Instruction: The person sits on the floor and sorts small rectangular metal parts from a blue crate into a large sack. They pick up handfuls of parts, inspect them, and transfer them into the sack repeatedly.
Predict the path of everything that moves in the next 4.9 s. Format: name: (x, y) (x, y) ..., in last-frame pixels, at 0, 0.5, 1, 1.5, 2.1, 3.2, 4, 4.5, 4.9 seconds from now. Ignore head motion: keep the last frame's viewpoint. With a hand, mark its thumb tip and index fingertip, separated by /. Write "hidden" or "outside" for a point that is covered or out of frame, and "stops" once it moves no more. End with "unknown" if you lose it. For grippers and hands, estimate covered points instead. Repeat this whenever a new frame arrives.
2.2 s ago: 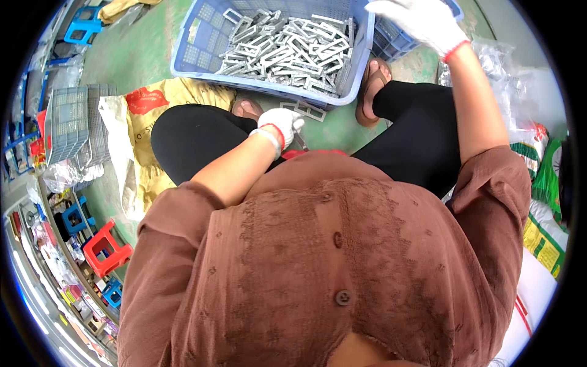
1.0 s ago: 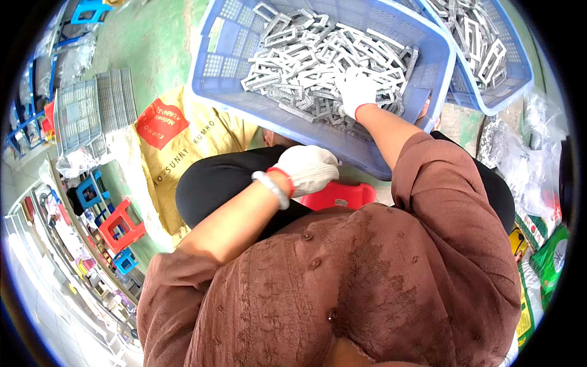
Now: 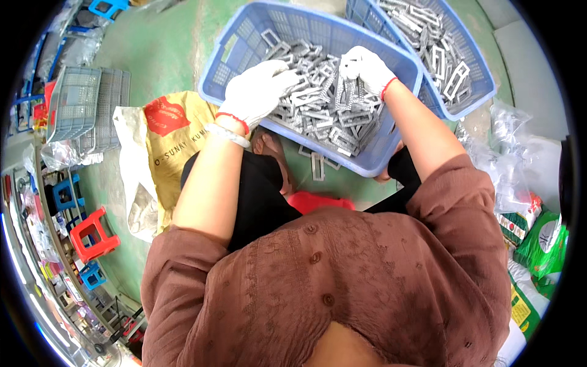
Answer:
rectangular metal frame part: (343, 90) (344, 57) (327, 85) (313, 75) (315, 87) (245, 133) (158, 197) hidden hidden
rectangular metal frame part: (353, 93) (372, 91) (381, 118) (375, 104) (374, 104) (345, 154) (297, 125) (294, 115) (285, 123)
rectangular metal frame part: (349, 92) (347, 91) (376, 112) (367, 100) (366, 104) (329, 149) (307, 130) (309, 127) (313, 135)
left hand: (293, 78)/(288, 72) (318, 87)/(347, 81) (300, 114)/(300, 55) (306, 114)/(210, 26) (283, 123)/(224, 29) (234, 155)/(187, 77) (131, 198)/(113, 182) (283, 174)/(269, 149) (254, 163)/(241, 137)
right hand: (343, 66)/(343, 62) (399, 81)/(378, 38) (410, 95)/(384, 55) (396, 84)/(387, 51) (397, 93)/(386, 49) (358, 154)/(338, 95) (315, 110)/(283, 72) (322, 111)/(283, 71) (324, 120)/(299, 80)

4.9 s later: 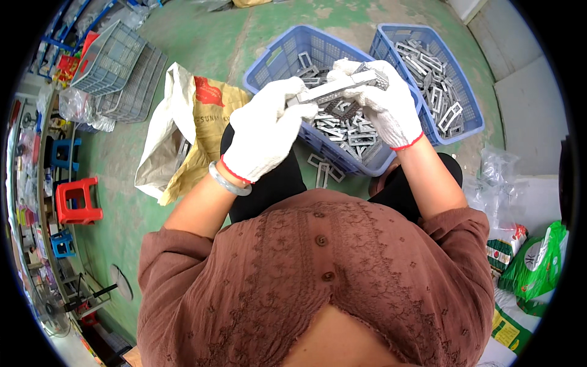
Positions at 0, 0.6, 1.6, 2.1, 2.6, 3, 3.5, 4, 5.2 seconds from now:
rectangular metal frame part: (336, 88) (334, 96) (181, 151) hidden hidden hidden hidden hidden hidden
rectangular metal frame part: (350, 101) (366, 82) (363, 80) (333, 75) (325, 80) (287, 80) (163, 156) hidden hidden
left hand: (307, 110)/(302, 91) (310, 102)/(300, 66) (188, 108)/(176, 89) (308, 86)/(336, 94) (290, 76)/(326, 89) (239, 65)/(284, 84) (140, 142)/(153, 151) (153, 123)/(161, 130) (148, 101)/(154, 107)
right hand: (361, 89)/(348, 67) (361, 84)/(358, 70) (377, 73)/(370, 49) (376, 67)/(350, 60) (381, 79)/(355, 66) (345, 89)/(328, 81) (351, 120)/(351, 109) (321, 115)/(305, 103) (320, 115)/(314, 109)

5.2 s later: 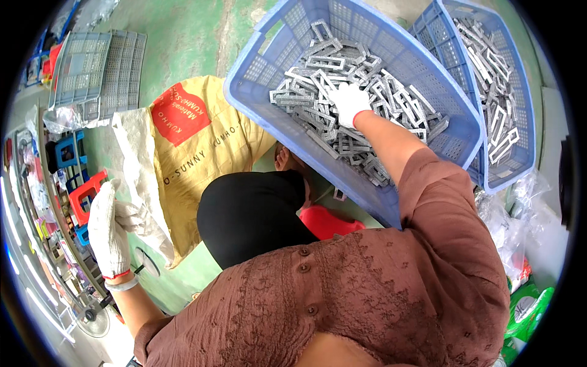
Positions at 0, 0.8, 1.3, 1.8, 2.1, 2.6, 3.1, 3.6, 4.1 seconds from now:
rectangular metal frame part: hidden hidden (390, 48) (424, 257) (396, 96) (397, 307) (400, 257) (385, 313) (387, 336)
rectangular metal frame part: hidden hidden (407, 86) (426, 270) (466, 271) (466, 291) (452, 303) (437, 272) (429, 295)
rectangular metal frame part: hidden hidden (419, 121) (432, 290) (454, 297) (445, 315) (431, 320) (426, 300) (422, 315)
rectangular metal frame part: hidden hidden (430, 127) (439, 292) (458, 298) (450, 317) (437, 322) (433, 302) (429, 317)
left hand: (103, 193)/(115, 184) (102, 198)/(115, 186) (152, 166)/(184, 119) (399, 68)/(413, 99) (257, 122)/(295, 47) (298, 350)/(169, 214) (321, 279)/(308, 228) (317, 324)/(329, 296) (345, 341)/(348, 322)
right hand: (342, 108)/(334, 98) (347, 118)/(340, 103) (435, 112)/(384, 48) (446, 316)/(435, 189) (471, 324)/(495, 180) (466, 348)/(476, 214) (438, 350)/(484, 213) (429, 325)/(458, 202) (426, 343)/(453, 226)

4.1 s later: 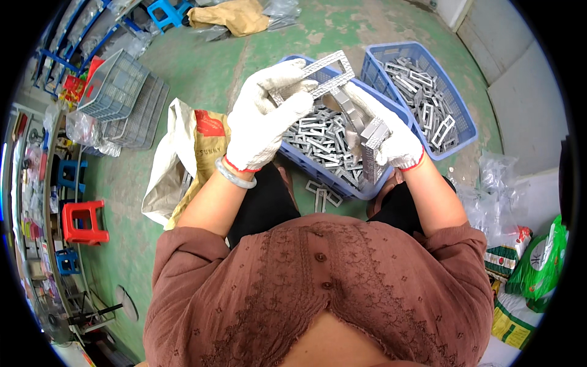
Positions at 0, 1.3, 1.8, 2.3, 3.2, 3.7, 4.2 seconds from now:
rectangular metal frame part: (349, 109) (328, 117) (316, 121) (316, 102) (325, 90) (329, 100) (195, 114)
rectangular metal frame part: (371, 150) (355, 158) (352, 143) (349, 129) (366, 114) (370, 123) (380, 123)
rectangular metal frame part: (378, 151) (365, 160) (368, 143) (362, 131) (379, 118) (382, 127) (387, 124)
left hand: (308, 105)/(296, 64) (312, 123)/(314, 89) (298, 111)/(302, 99) (301, 90)/(305, 81) (308, 91)/(308, 66) (314, 111)/(297, 43) (180, 125)/(158, 80)
right hand: (385, 158)/(344, 89) (362, 150)/(318, 110) (380, 118)/(338, 111) (361, 105)/(334, 101) (384, 86)/(357, 85) (393, 96)/(361, 68) (393, 92)/(363, 74)

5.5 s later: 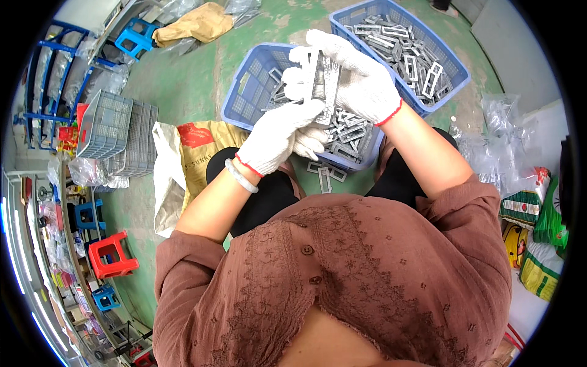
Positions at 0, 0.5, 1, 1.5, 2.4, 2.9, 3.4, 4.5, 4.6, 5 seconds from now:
rectangular metal frame part: (317, 84) (317, 83) (301, 68) (285, 72) (131, 162) hidden hidden hidden hidden hidden
rectangular metal frame part: (328, 90) (331, 92) (322, 89) (325, 99) (331, 98) (230, 114) (187, 135) (194, 139) (192, 140) (167, 154)
left hand: (309, 104)/(323, 118) (296, 93)/(322, 110) (291, 89)/(299, 84) (254, 79)/(286, 83) (115, 179)/(126, 167) (171, 176)/(162, 157) (201, 155)/(206, 148) (192, 154)/(176, 136) (187, 151)/(167, 133) (152, 169)/(142, 158)
right hand: (345, 48)/(310, 38) (328, 50)/(311, 43) (325, 51)/(314, 40) (327, 54)/(306, 41) (327, 51)/(311, 48) (224, 63)/(208, 65) (184, 97)/(172, 93) (197, 102)/(186, 91) (196, 105)/(184, 89) (213, 91)/(203, 80)

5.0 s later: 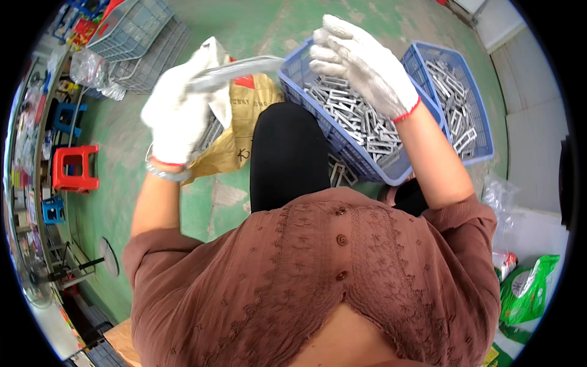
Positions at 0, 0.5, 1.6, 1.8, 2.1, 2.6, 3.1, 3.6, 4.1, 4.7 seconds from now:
rectangular metal frame part: hidden hidden hidden hidden hidden (375, 104) (410, 81) (414, 79) (398, 76) (396, 85)
handful of metal frame parts: hidden hidden hidden hidden (381, 114) (384, 90) (416, 71) (422, 89) (411, 99) (402, 101)
left hand: (203, 81)/(201, 60) (172, 105)/(162, 95) (300, 62)/(296, 46) (299, 62)/(296, 46) (291, 64)/(286, 48) (287, 73)/(287, 56) (403, 97)/(393, 77) (411, 90)/(406, 86) (380, 77)/(384, 56) (389, 92)/(390, 72)
right hand: (346, 44)/(327, 25) (388, 114)/(393, 104) (373, 118)/(379, 105) (374, 116)/(378, 106) (376, 116)/(378, 112) (381, 97)/(381, 92) (408, 86)/(398, 65) (432, 91)/(417, 72) (435, 87)/(414, 77) (429, 90)/(413, 79)

